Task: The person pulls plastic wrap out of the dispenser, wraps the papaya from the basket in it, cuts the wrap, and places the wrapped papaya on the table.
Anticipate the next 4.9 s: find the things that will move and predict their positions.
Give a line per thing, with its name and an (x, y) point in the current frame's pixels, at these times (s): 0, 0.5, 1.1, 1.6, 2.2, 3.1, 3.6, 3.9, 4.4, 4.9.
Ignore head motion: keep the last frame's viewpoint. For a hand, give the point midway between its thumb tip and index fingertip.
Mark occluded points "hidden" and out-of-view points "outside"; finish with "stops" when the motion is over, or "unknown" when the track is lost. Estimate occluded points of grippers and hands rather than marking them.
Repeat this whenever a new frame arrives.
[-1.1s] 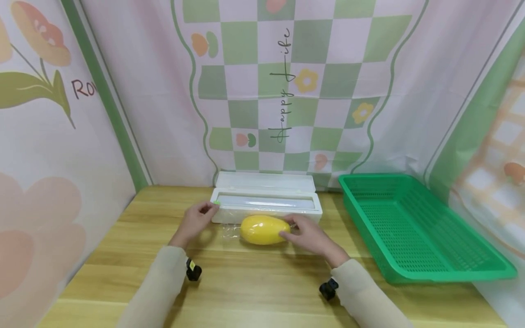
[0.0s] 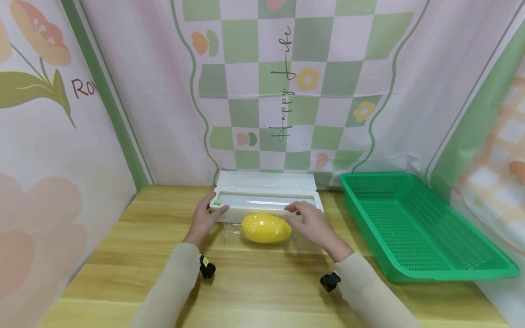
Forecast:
right hand: (294, 213) (257, 200) (229, 200) (226, 204) (231, 202) (243, 206) (252, 206) (263, 207) (272, 208) (276, 207)

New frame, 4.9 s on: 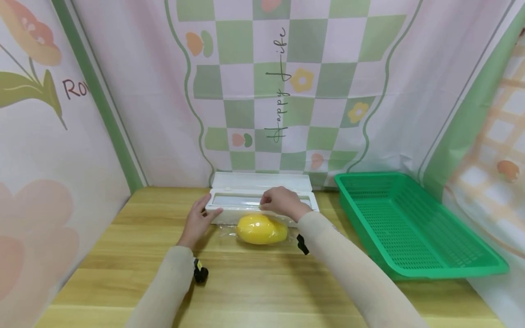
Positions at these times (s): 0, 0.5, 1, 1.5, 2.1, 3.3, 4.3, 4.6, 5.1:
left hand: (227, 200) (227, 200) (226, 200) (227, 201) (227, 201) (239, 202) (262, 229) stops
right hand: (272, 208) (286, 208) (296, 209) (310, 209) (320, 209) (315, 202) (282, 227) stops

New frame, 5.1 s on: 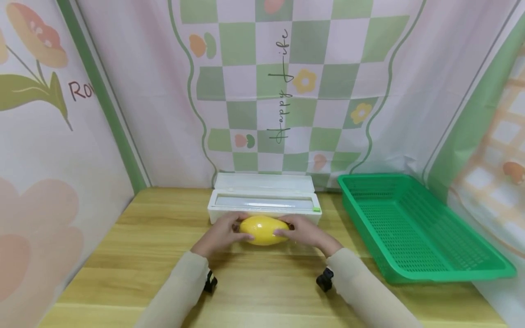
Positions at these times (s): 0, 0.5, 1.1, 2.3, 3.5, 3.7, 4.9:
yellow papaya: (264, 230) (264, 231) (267, 251) (266, 256) (270, 258) stops
sheet of clear plastic wrap: (264, 230) (264, 231) (267, 252) (267, 257) (274, 261) stops
left hand: (265, 228) (264, 227) (260, 245) (255, 248) (263, 254) (266, 250) (277, 285)
right hand: (283, 228) (284, 224) (293, 242) (285, 248) (286, 245) (287, 243) (283, 241)

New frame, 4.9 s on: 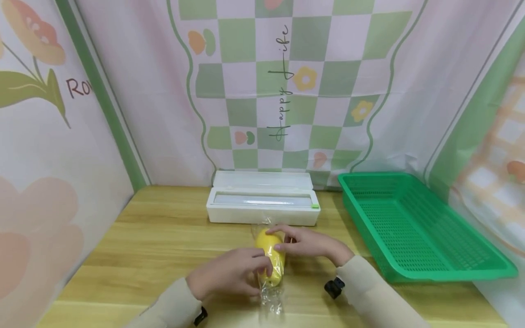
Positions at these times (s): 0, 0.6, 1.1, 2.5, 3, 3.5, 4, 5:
left hand: (276, 284) (281, 265) (284, 261) (282, 257) (284, 260) (284, 258) (281, 261) (275, 253)
right hand: (282, 240) (282, 239) (282, 239) (292, 268) (290, 268) (289, 267) (292, 266) (288, 250)

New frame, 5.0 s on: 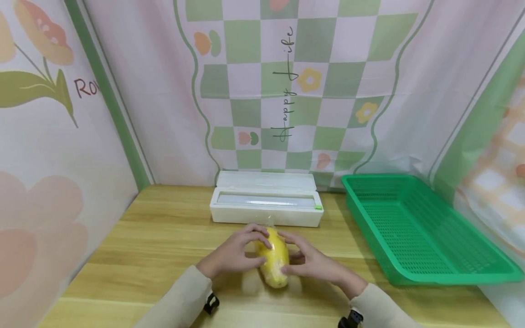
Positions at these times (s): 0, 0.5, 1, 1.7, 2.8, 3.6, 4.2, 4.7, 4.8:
yellow papaya: (273, 258) (270, 258) (269, 259) (269, 259) (271, 258) (273, 258) (272, 256) (275, 249) (276, 246)
left hand: (278, 253) (271, 238) (280, 245) (284, 238) (287, 232) (290, 243) (287, 245) (288, 237) (286, 235)

